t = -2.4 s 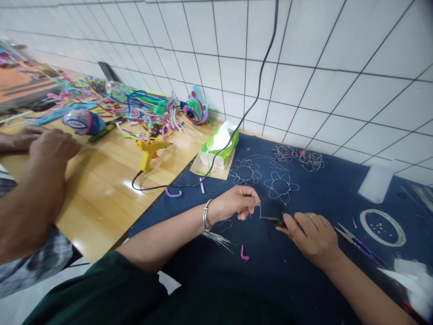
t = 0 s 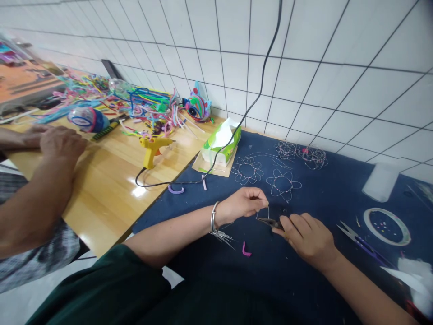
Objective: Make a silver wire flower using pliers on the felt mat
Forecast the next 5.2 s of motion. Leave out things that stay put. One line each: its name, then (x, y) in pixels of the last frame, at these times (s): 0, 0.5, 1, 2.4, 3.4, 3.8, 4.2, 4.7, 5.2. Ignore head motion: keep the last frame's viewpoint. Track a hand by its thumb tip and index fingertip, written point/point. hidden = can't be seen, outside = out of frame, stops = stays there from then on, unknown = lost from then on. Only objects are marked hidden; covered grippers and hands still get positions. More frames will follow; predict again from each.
U-shaped silver wire petal: (265, 208) (263, 210) (254, 200) (248, 199) (259, 205) (257, 205) (255, 210) stops
left hand: (269, 203)/(266, 206) (268, 209)/(267, 213) (257, 194)/(258, 198) (238, 202)/(241, 207) (258, 200)/(262, 203) (256, 203)/(262, 203) (256, 207)/(261, 209) (253, 211)/(260, 215) (254, 206)/(260, 211)

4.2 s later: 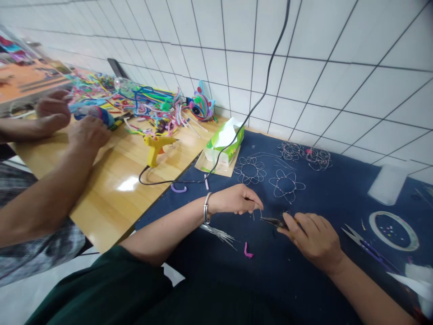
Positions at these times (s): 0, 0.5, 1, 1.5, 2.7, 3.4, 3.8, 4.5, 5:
yellow-handled pliers: (280, 223) (279, 227) (275, 231) (281, 225) (278, 229) (281, 220) (279, 224) (275, 229) (275, 230)
left hand: (259, 208)/(264, 210) (256, 211)/(263, 216) (257, 207)/(263, 212) (256, 208)/(262, 212) (253, 211)/(262, 217) (255, 199)/(263, 204) (263, 206)/(267, 210) (262, 213)/(267, 218) (260, 211)/(267, 217)
right hand: (286, 231)/(284, 217) (285, 234)/(283, 221) (281, 237)/(281, 224) (285, 234)/(287, 219) (281, 235)/(283, 228) (283, 229)/(284, 219) (284, 232)/(285, 218) (281, 236)/(281, 223) (281, 237)/(282, 224)

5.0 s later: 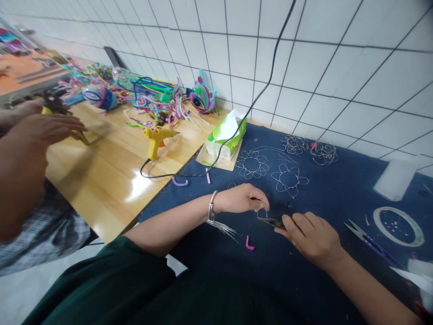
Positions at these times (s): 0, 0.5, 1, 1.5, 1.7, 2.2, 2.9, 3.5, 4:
yellow-handled pliers: (277, 224) (278, 224) (279, 227) (284, 216) (287, 213) (284, 216) (283, 220) (288, 214) (282, 213)
U-shaped silver wire petal: (261, 210) (261, 212) (260, 204) (260, 197) (259, 194) (261, 201) (262, 206) (262, 210) hidden
left hand: (263, 205)/(269, 211) (263, 205)/(274, 213) (262, 210)/(271, 217) (261, 193)/(268, 196) (261, 189)/(266, 192) (264, 196)/(270, 200) (261, 204)/(266, 210) (262, 207)/(263, 209) (278, 251)/(281, 249)
right hand: (284, 231)/(285, 218) (281, 231)/(283, 223) (279, 234)/(281, 227) (283, 224)/(285, 213) (287, 222)/(289, 209) (285, 223)/(287, 212) (285, 226)/(287, 218) (288, 223)/(291, 209) (285, 222)/(283, 206)

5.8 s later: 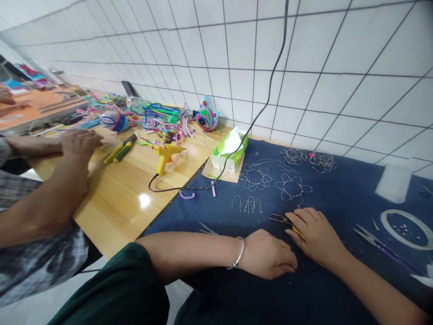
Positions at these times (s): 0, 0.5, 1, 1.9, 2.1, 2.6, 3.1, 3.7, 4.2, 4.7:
yellow-handled pliers: (288, 221) (269, 209) (255, 203) (292, 233) (294, 231) (292, 231) (291, 238) (292, 242) stops
U-shaped silver wire petal: hidden hidden hidden (283, 205) (291, 184) (296, 188) (300, 192) (304, 196) (316, 216) (325, 224)
silver wire flower with wide petals: (293, 189) (293, 189) (293, 189) (293, 189) (293, 189) (294, 192) (292, 201) (295, 203) (295, 222) (304, 228)
left hand: (292, 271)/(295, 270) (287, 273)/(290, 272) (282, 271)/(284, 270) (282, 200)/(283, 202) (294, 180)/(291, 182) (309, 190)/(309, 191) (305, 190)/(303, 190) (308, 194)/(306, 194) (320, 212)/(316, 213) (329, 217)/(328, 219)
right hand: (291, 230)/(288, 216) (271, 214)/(269, 204) (251, 203)/(253, 200) (299, 243)/(294, 227) (304, 242)/(298, 230) (303, 244)/(300, 229) (304, 252)/(300, 237) (306, 265)/(296, 239) (333, 231)/(331, 226) (335, 225)/(332, 219)

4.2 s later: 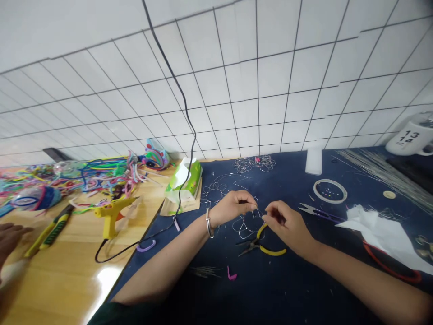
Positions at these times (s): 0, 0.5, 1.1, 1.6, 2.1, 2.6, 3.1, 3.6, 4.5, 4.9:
U-shaped silver wire petal: (256, 211) (263, 215) (272, 219) (272, 225) (269, 220) (272, 216) (273, 215) (275, 216) (245, 210) (243, 216)
silver wire flower with wide petals: (248, 223) (256, 225) (251, 222) (250, 226) (253, 226) (253, 225) (254, 228) (256, 229) (240, 230) (236, 229)
left hand: (256, 207)/(257, 209) (265, 208)/(267, 209) (254, 203)/(257, 192) (254, 203)/(257, 195) (253, 202)/(258, 200) (254, 203)/(258, 207) (256, 211)/(259, 211) (256, 213)/(260, 216) (235, 215)/(238, 217) (230, 212)/(234, 214)
right hand: (266, 218)/(267, 214) (270, 213)/(269, 208) (269, 215)/(268, 222) (268, 220)/(266, 226) (267, 214)/(265, 220) (269, 209)/(266, 212) (270, 209)/(266, 213) (270, 207)/(266, 212) (242, 204)/(243, 209) (244, 208)/(243, 214)

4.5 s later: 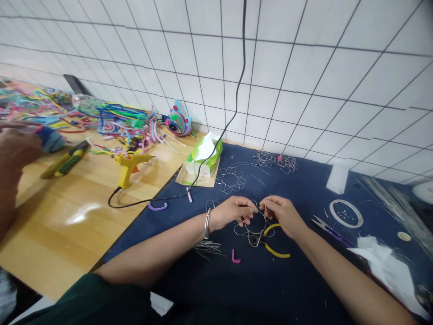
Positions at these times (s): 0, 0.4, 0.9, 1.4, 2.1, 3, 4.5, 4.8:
U-shaped silver wire petal: (267, 208) (262, 212) (267, 211) (263, 207) (259, 209) (258, 210) stops
right hand: (266, 202)/(262, 206) (267, 206)/(261, 210) (267, 205)/(263, 208) (268, 206)/(265, 206) (266, 211)/(262, 209) (267, 213)/(261, 209) (267, 211)/(261, 210) (264, 215)/(258, 213)

